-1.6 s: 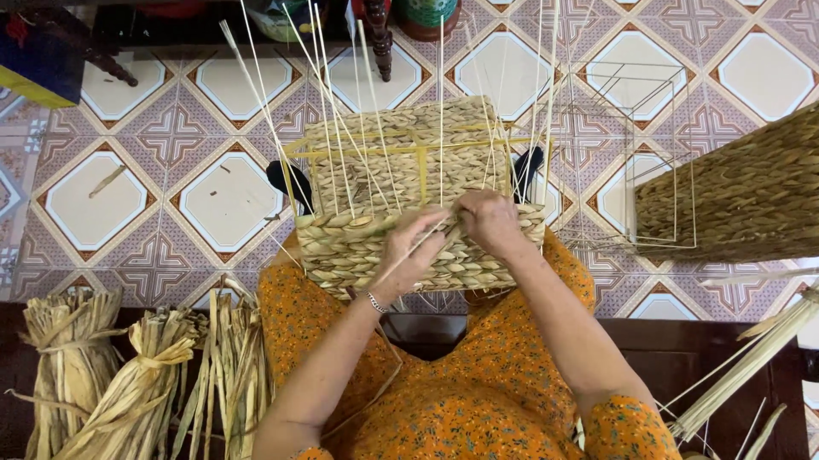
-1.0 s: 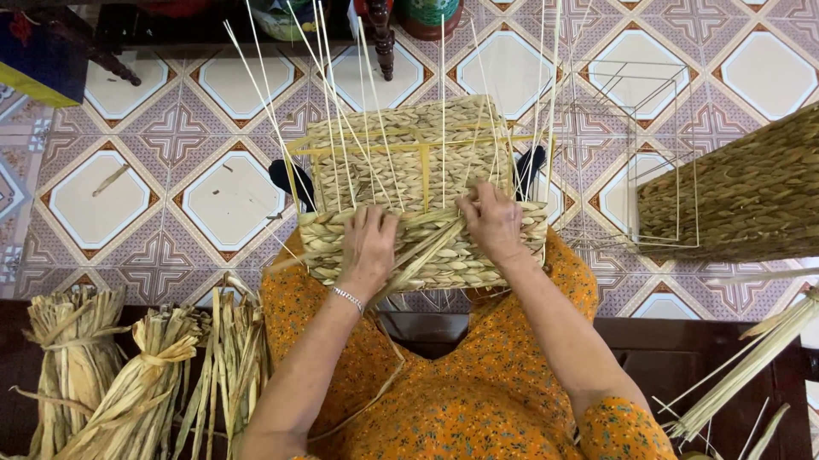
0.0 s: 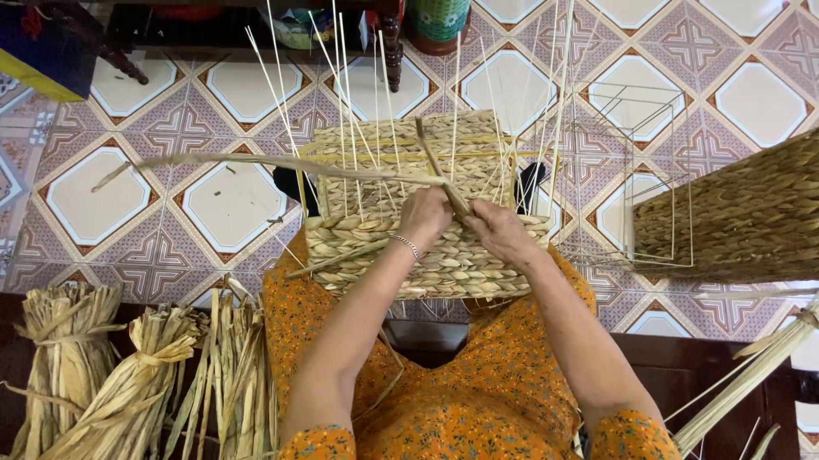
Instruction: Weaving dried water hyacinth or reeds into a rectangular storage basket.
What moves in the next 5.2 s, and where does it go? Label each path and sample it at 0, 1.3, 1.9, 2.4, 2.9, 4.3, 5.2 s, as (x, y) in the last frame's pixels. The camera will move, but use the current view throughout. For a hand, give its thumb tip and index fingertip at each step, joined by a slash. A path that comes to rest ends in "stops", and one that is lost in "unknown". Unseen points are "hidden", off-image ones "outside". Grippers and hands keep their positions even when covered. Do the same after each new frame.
long dried water hyacinth strand: hidden hidden hidden hidden hidden (240, 372) (265, 308)
left hand: (446, 210)/(449, 210) (404, 274)/(389, 270) (432, 215)/(438, 201) (443, 203)/(428, 190) (371, 230)/(363, 216) (238, 335)/(234, 325) (326, 267)/(328, 254)
right hand: (467, 222)/(472, 226) (445, 203)/(444, 206) (451, 206)/(454, 196) (442, 219)/(448, 222) (447, 215)/(443, 205) (445, 196)/(449, 184) (449, 207)/(452, 194)

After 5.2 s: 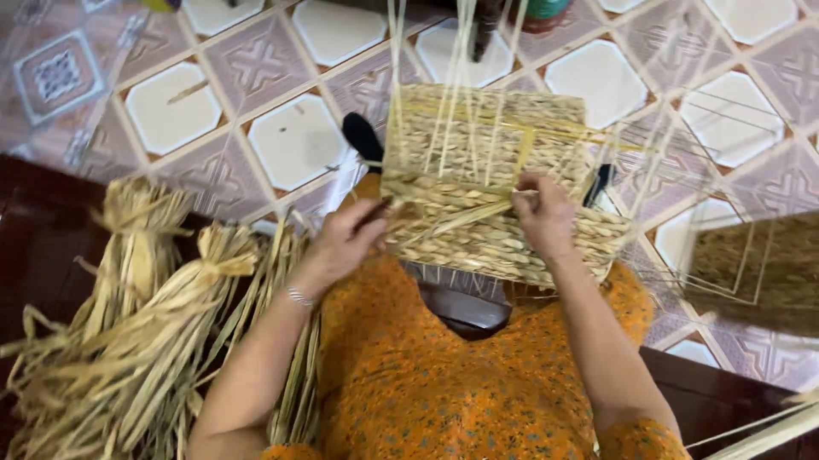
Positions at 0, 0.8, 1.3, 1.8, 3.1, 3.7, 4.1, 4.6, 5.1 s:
long dried water hyacinth strand: (320, 256) (390, 187) (393, 200) (415, 208) (413, 217) (400, 204) (399, 198) (391, 173) (388, 197)
left hand: (387, 228)/(389, 216) (418, 197)/(428, 190) (408, 204)/(414, 198) (429, 213)/(427, 209) (471, 195)/(468, 193) (463, 199)/(460, 194) (448, 244)/(438, 228) (436, 179)/(429, 176) (431, 231)/(441, 199)
right hand: (516, 195)/(524, 183) (519, 194)/(518, 190) (544, 185)/(537, 175) (539, 191)/(546, 168) (536, 233)/(533, 217) (534, 210)/(532, 203) (504, 194)/(501, 189) (495, 214)/(492, 199) (492, 211)/(499, 199)

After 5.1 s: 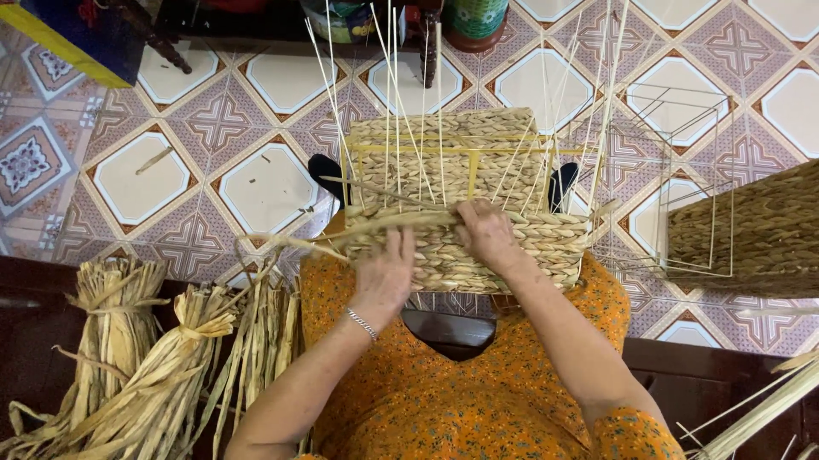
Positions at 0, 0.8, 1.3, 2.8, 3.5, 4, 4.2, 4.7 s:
long dried water hyacinth strand: (352, 230) (339, 148) (356, 258) (340, 210) (364, 241) (347, 191) (348, 233) (341, 236)
left hand: (396, 257)/(401, 225) (440, 206)/(433, 222) (433, 242)/(434, 243) (428, 236)/(437, 222) (407, 237)/(418, 217) (360, 232)/(369, 215) (364, 238)/(363, 238) (389, 253)/(389, 237)
right hand: (454, 226)/(458, 215) (468, 216)/(466, 217) (452, 208)/(453, 213) (453, 211)/(451, 216) (442, 203)/(441, 199) (439, 207)/(445, 212) (438, 202)/(450, 212) (444, 208)/(433, 200)

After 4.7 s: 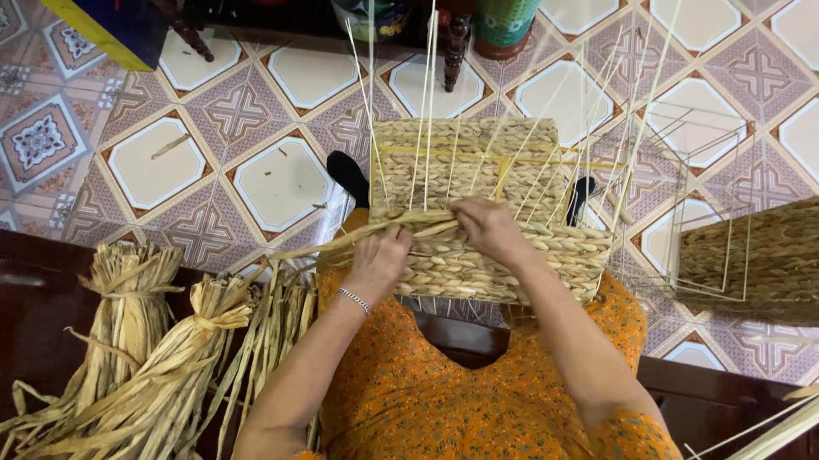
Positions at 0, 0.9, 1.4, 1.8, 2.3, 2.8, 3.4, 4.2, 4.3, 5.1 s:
long dried water hyacinth strand: (356, 235) (351, 252) (380, 208) (317, 185) (366, 186) (365, 187) (366, 191) (332, 154) (351, 142) (333, 198)
left hand: (402, 255)/(403, 239) (434, 193)/(435, 199) (417, 223)/(386, 181) (398, 196)/(406, 197) (449, 221)/(446, 220) (425, 262)/(409, 241) (401, 236)/(397, 234) (417, 206)/(420, 202) (428, 203)/(426, 208) (386, 211)/(385, 194)
right hand: (460, 214)/(450, 205) (457, 220)/(460, 218) (451, 220)/(451, 223) (452, 216)/(457, 214) (459, 224)/(463, 220) (449, 199)/(455, 194) (443, 208)/(435, 199) (449, 213)/(451, 214) (450, 211)/(453, 210) (433, 213)/(437, 216)

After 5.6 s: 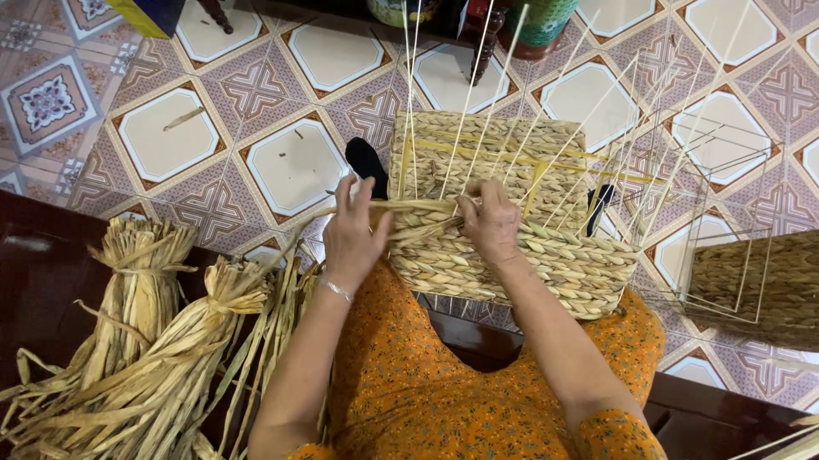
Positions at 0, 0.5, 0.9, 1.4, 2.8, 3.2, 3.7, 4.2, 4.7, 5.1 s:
long dried water hyacinth strand: (371, 204) (366, 208) (362, 207) (375, 205) (383, 243) (377, 248) (380, 236) (372, 141) (355, 152) (368, 197)
left hand: (390, 216)/(375, 191) (398, 207)/(401, 206) (424, 198)/(435, 189) (382, 151)/(379, 143) (400, 227)/(401, 216) (343, 205)/(338, 210) (408, 243)/(399, 214) (420, 209)/(418, 204) (405, 191)/(413, 201) (408, 210)/(405, 181)
right hand: (462, 193)/(469, 189) (445, 226)/(440, 210) (458, 209)/(456, 213) (452, 212)/(453, 209) (442, 205)/(447, 213) (448, 196)/(445, 196) (438, 196)/(438, 197) (434, 208)/(430, 209) (437, 203)/(429, 201) (430, 211)/(425, 209)

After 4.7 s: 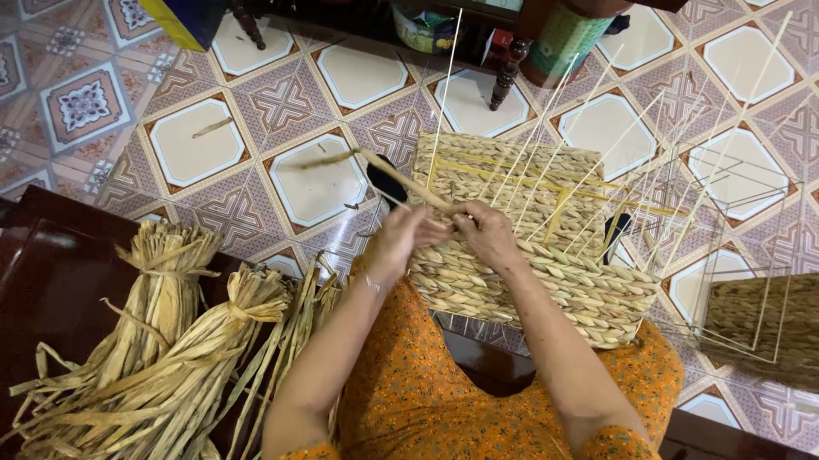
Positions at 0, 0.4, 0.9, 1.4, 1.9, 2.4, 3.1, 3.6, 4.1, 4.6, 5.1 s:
long dried water hyacinth strand: (377, 164) (387, 208) (389, 214) (370, 202) (378, 199) (380, 160) (427, 139) (429, 136) (454, 165) (411, 184) (371, 184)
left hand: (424, 204)/(432, 214) (427, 222)/(426, 194) (414, 216)/(404, 210) (408, 242)/(404, 238) (419, 257)/(414, 220) (412, 203)/(411, 196) (427, 192)/(431, 194) (413, 201)/(412, 171) (426, 201)/(437, 189) (387, 200)/(391, 183) (346, 188)/(372, 196)
right hand: (455, 217)/(447, 215) (446, 225)/(442, 222) (445, 211)/(458, 200) (443, 223)/(431, 214) (434, 243)/(427, 213) (435, 216)/(435, 217) (443, 211)/(449, 213) (444, 210)/(451, 199) (440, 208)/(431, 206) (440, 217)/(435, 208) (425, 224)/(414, 218)

